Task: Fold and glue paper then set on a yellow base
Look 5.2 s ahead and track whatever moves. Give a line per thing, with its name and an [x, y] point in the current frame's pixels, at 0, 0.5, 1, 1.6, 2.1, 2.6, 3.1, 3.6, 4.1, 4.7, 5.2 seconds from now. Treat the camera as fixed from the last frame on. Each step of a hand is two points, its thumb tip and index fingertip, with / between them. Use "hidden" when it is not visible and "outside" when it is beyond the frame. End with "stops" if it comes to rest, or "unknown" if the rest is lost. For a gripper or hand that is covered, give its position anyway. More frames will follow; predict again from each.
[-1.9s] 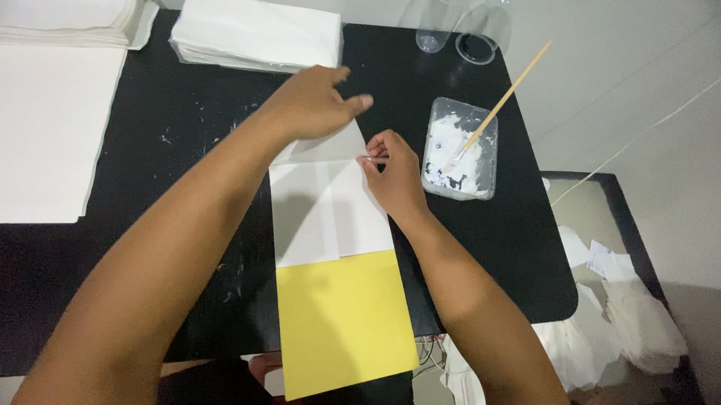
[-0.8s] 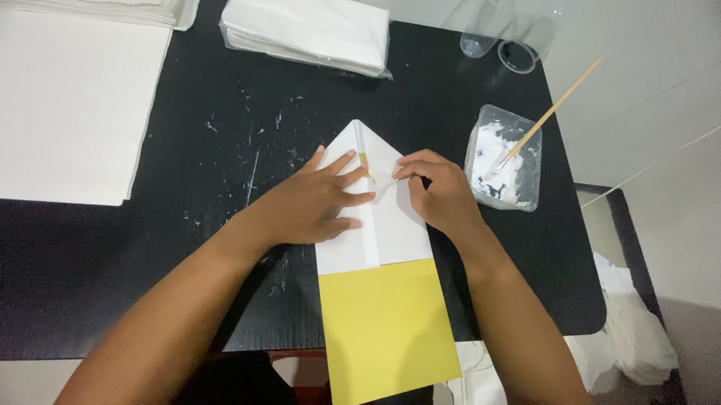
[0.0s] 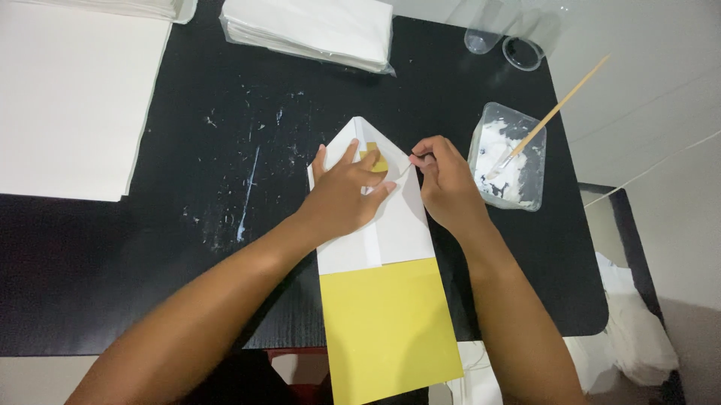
left hand: [394, 188]/[386, 178] [384, 203]/[388, 164] [378, 216]/[377, 182] [376, 221]/[386, 192] [383, 247]/[377, 200] [371, 235]/[372, 214] [393, 190]/[390, 128] [394, 204]/[389, 129] [363, 254]/[366, 202] [147, 370]/[152, 342] unknown
right hand: [430, 165]/[414, 156] [414, 165]/[411, 153] [398, 168]/[397, 146] [393, 169]/[392, 144] [383, 174]/[390, 145] [370, 191]/[392, 149] [366, 199]/[393, 148] [378, 182]/[403, 144] [373, 192]/[404, 147] [370, 198]/[400, 144] [373, 192]/[405, 146]

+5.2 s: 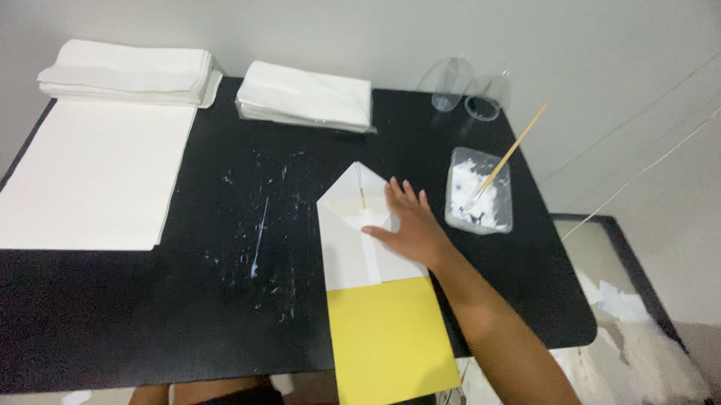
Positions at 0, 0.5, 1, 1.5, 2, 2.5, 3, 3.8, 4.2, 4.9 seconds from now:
white folded paper sleeve on yellow card: [376, 272] [375, 272] [374, 271] [371, 270] [373, 269] [369, 268] [370, 269] [364, 282] [365, 289] [365, 292]
right hand: [363, 225]/[387, 185] [364, 226]/[387, 187] [364, 225]/[388, 184] [363, 223]/[387, 185] [373, 211]/[386, 187] [389, 214]/[380, 186] [373, 226]/[364, 213] [368, 221]/[363, 219] [371, 212]/[368, 208] [373, 208]/[372, 199]

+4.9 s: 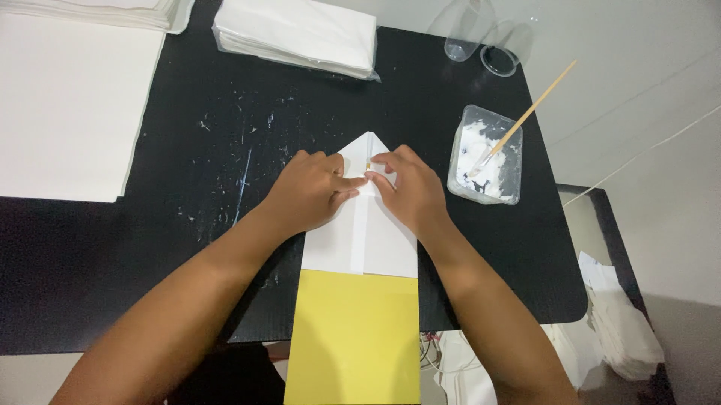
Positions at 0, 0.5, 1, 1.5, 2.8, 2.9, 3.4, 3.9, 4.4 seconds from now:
white folded paper sleeve on yellow card: [359, 263] [363, 249] [358, 237] [360, 247] [382, 292] [381, 292] [382, 296] [385, 287] [386, 288]
left hand: [357, 190]/[360, 184] [345, 178]/[347, 172] [336, 171]/[347, 154] [342, 168]/[344, 154] [360, 183]/[352, 171] [358, 182]/[352, 177] [353, 183]/[354, 179] [341, 175]/[343, 170] [348, 181]/[365, 171]
right hand: [374, 173]/[373, 161] [368, 189]/[374, 144] [365, 184]/[361, 158] [364, 183]/[358, 165] [349, 209]/[364, 140] [346, 212]/[360, 139] [344, 211]/[351, 169] [360, 194]/[374, 162] [366, 188]/[378, 159]

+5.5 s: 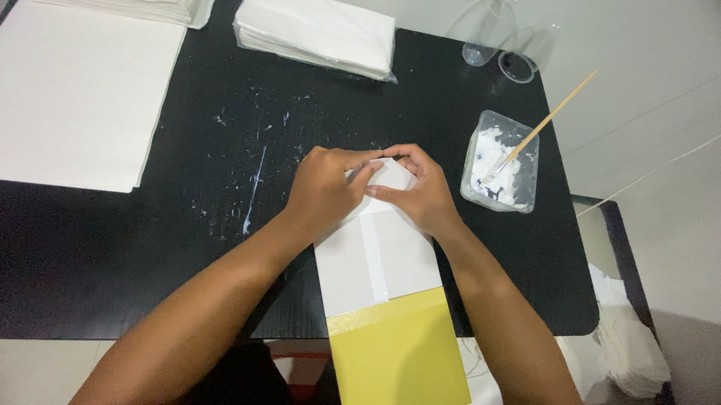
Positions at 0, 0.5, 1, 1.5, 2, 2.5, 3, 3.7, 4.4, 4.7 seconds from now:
left hand: [376, 166]/[382, 159] [375, 178]/[388, 165] [372, 172]/[371, 150] [378, 172]/[383, 151] [377, 167]/[387, 165] [372, 168]/[379, 149] [374, 180]/[371, 134] stops
right hand: [373, 188]/[387, 152] [377, 188]/[393, 150] [377, 188]/[394, 148] [378, 182]/[393, 148] [377, 181]/[393, 145] [383, 181]/[399, 144] [384, 172]/[399, 144] [384, 175]/[398, 149] [381, 172]/[399, 145] [400, 159]/[403, 145]

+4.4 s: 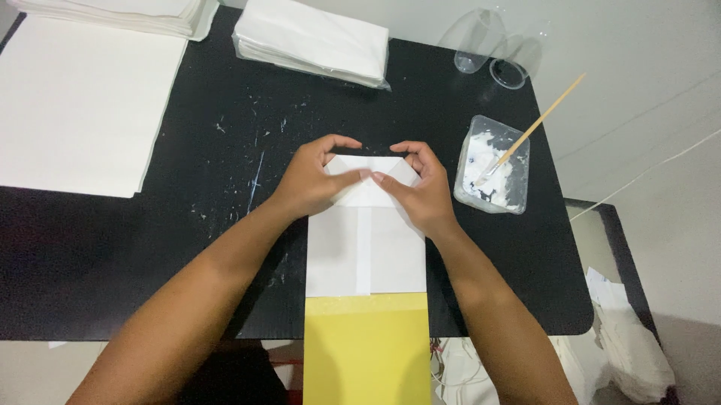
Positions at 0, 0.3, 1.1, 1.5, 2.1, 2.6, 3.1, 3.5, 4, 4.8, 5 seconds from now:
white folded paper sleeve on yellow card: [366, 287] [365, 286] [366, 286] [368, 281] [353, 263] [349, 253] stops
long wooden glue brush: [530, 130] [530, 130] [530, 130] [530, 130] [530, 130] [529, 134] [568, 121] [579, 114] [586, 115] [584, 119] [584, 120]
left hand: [360, 173]/[359, 146] [363, 179]/[362, 141] [349, 159]/[356, 143] [369, 212]/[354, 166] [345, 184]/[347, 159] [345, 169]/[343, 158] [343, 159]/[342, 154] [340, 153]/[338, 151] [309, 131]/[322, 149] [378, 240]/[389, 211] [366, 189]/[373, 180]
right hand: [374, 176]/[391, 149] [393, 162]/[396, 149] [377, 176]/[392, 148] [417, 154]/[410, 145] [566, 132]/[571, 126] [532, 135]/[520, 135] [543, 129]/[552, 122] [540, 127]/[551, 117] [543, 127]/[553, 117] [548, 131]/[557, 120] [551, 131]/[561, 119]

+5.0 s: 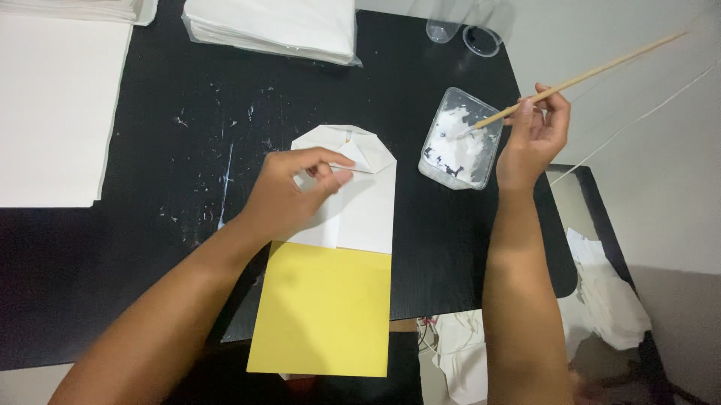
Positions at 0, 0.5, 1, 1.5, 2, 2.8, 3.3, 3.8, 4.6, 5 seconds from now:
long wooden glue brush: [566, 85] [577, 88] [558, 79] [561, 83] [572, 82] [573, 84] [580, 81] [584, 83] [573, 89] [568, 87]
left hand: [346, 176]/[352, 166] [333, 156]/[338, 148] [329, 151]/[336, 145] [321, 145]/[318, 123] [323, 167]/[318, 131] [382, 299]/[390, 272] unknown
right hand: [531, 99]/[541, 86] [538, 100]/[547, 86] [512, 100]/[524, 86] [513, 102]/[524, 89] [516, 101]/[527, 87] [517, 104]/[529, 90] [520, 102]/[534, 88] [523, 105]/[536, 92] [518, 108]/[531, 95] [513, 108]/[527, 95]

